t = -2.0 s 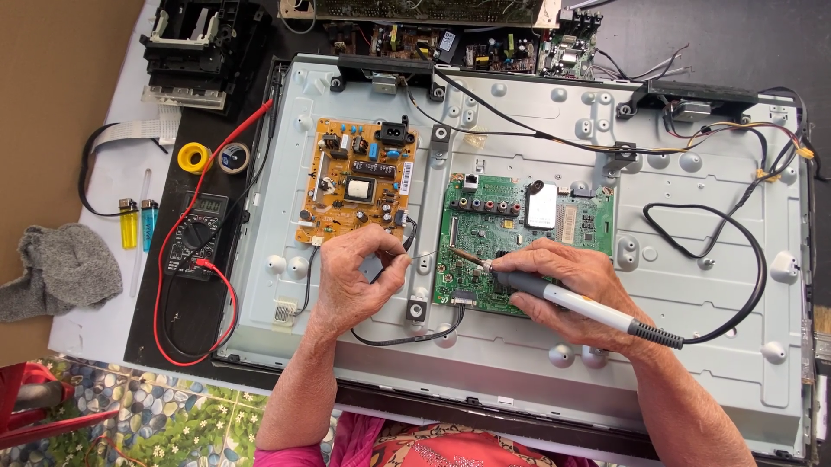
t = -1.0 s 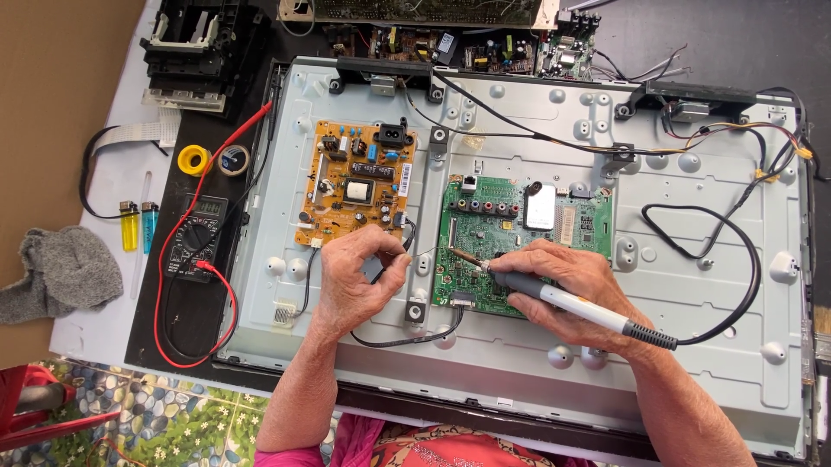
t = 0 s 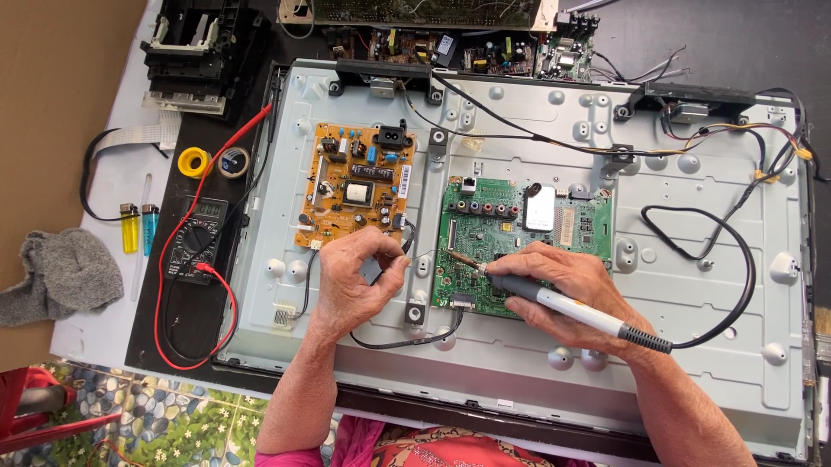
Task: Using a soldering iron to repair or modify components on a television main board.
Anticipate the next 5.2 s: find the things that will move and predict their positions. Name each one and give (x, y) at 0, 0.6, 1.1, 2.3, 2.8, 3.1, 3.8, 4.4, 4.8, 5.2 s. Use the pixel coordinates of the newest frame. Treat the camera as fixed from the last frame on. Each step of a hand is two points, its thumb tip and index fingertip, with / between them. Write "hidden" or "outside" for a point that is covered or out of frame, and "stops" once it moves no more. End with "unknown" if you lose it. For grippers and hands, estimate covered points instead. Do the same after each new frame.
white and gray soldering iron: (560, 301) (559, 301) (570, 290) (607, 269) (604, 264) (602, 265) stops
thin solder wire: (421, 256) (420, 255) (419, 252) (452, 285) (451, 283) (447, 284) (449, 287) (449, 287) (455, 288) (462, 284)
left hand: (408, 253)/(402, 263) (407, 250)/(403, 262) (407, 250)/(404, 260) (442, 283)/(442, 290) (439, 280)/(434, 293) (435, 282)/(431, 294) (437, 289)/(434, 299) (438, 288)/(436, 298) (445, 287)/(441, 293) (456, 284)/(448, 285)
right hand: (508, 295)/(494, 272) (509, 295)/(495, 270) (512, 289)/(501, 265) (522, 282)/(527, 256) (520, 276)/(525, 257) (518, 275)/(523, 259) (516, 278)/(522, 260) stops

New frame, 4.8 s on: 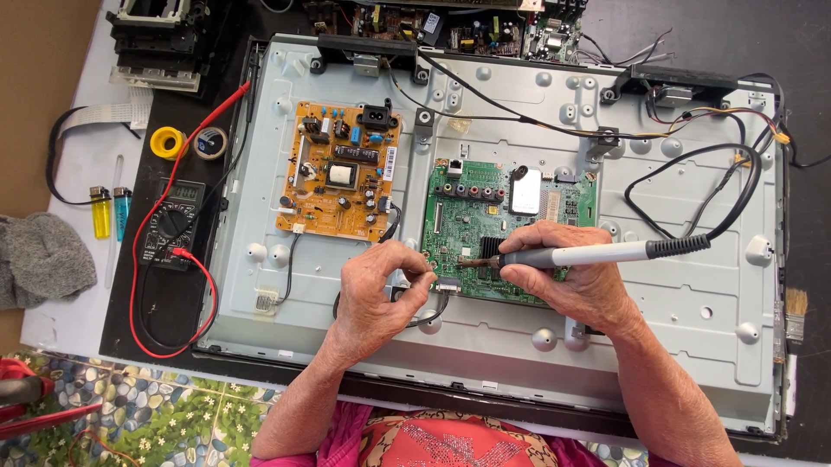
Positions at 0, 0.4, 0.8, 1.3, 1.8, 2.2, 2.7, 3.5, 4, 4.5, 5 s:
left hand: (432, 270)/(427, 277) (442, 268)/(434, 269) (444, 264)/(438, 269) (444, 263)/(435, 271) (441, 259)/(434, 265) (444, 260)/(438, 262) (446, 261)/(446, 261) (448, 263)/(447, 262) stops

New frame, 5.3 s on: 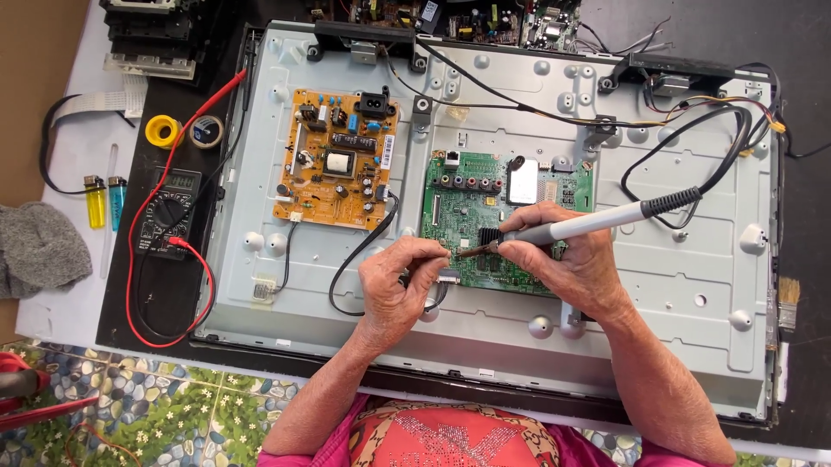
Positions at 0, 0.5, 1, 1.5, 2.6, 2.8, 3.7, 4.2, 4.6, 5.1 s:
white and gray soldering iron: (578, 226) (595, 230) stops

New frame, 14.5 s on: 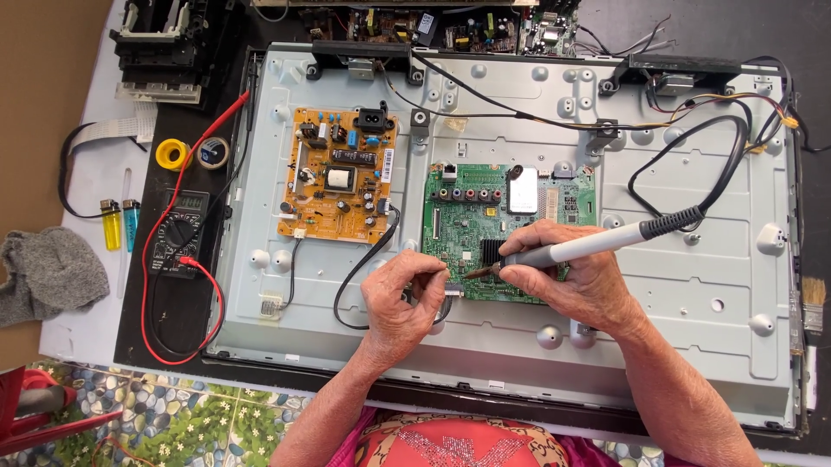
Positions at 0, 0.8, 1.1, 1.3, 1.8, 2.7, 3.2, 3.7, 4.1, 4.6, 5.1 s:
white and gray soldering iron: (583, 245) (581, 245) (581, 246) (579, 245) (575, 248) (573, 248) (571, 249) (657, 233) (669, 247) (669, 262) (667, 267)
thin solder wire: (453, 272) (452, 271) (453, 270) (455, 270) (457, 275) (458, 275) (459, 270) (473, 294) (522, 297) stops
left hand: (448, 266)/(446, 269) (446, 264)/(445, 266) (447, 265)/(446, 267) (449, 264)/(448, 265) (452, 268)/(450, 269) (451, 268)/(450, 269) (451, 261)/(447, 263) (466, 293)/(466, 293) (512, 297)/(510, 296) (522, 294)/(519, 295) (516, 295)/(513, 297)
right hand: (501, 265)/(503, 250) (500, 265)/(501, 250) (501, 265)/(502, 251) (500, 263)/(502, 251) (498, 269)/(499, 254) (500, 265)/(503, 253) (500, 265)/(503, 253) (562, 252)/(558, 250) (580, 261)/(581, 265) (575, 265)/(579, 267) (572, 268)/(572, 266)

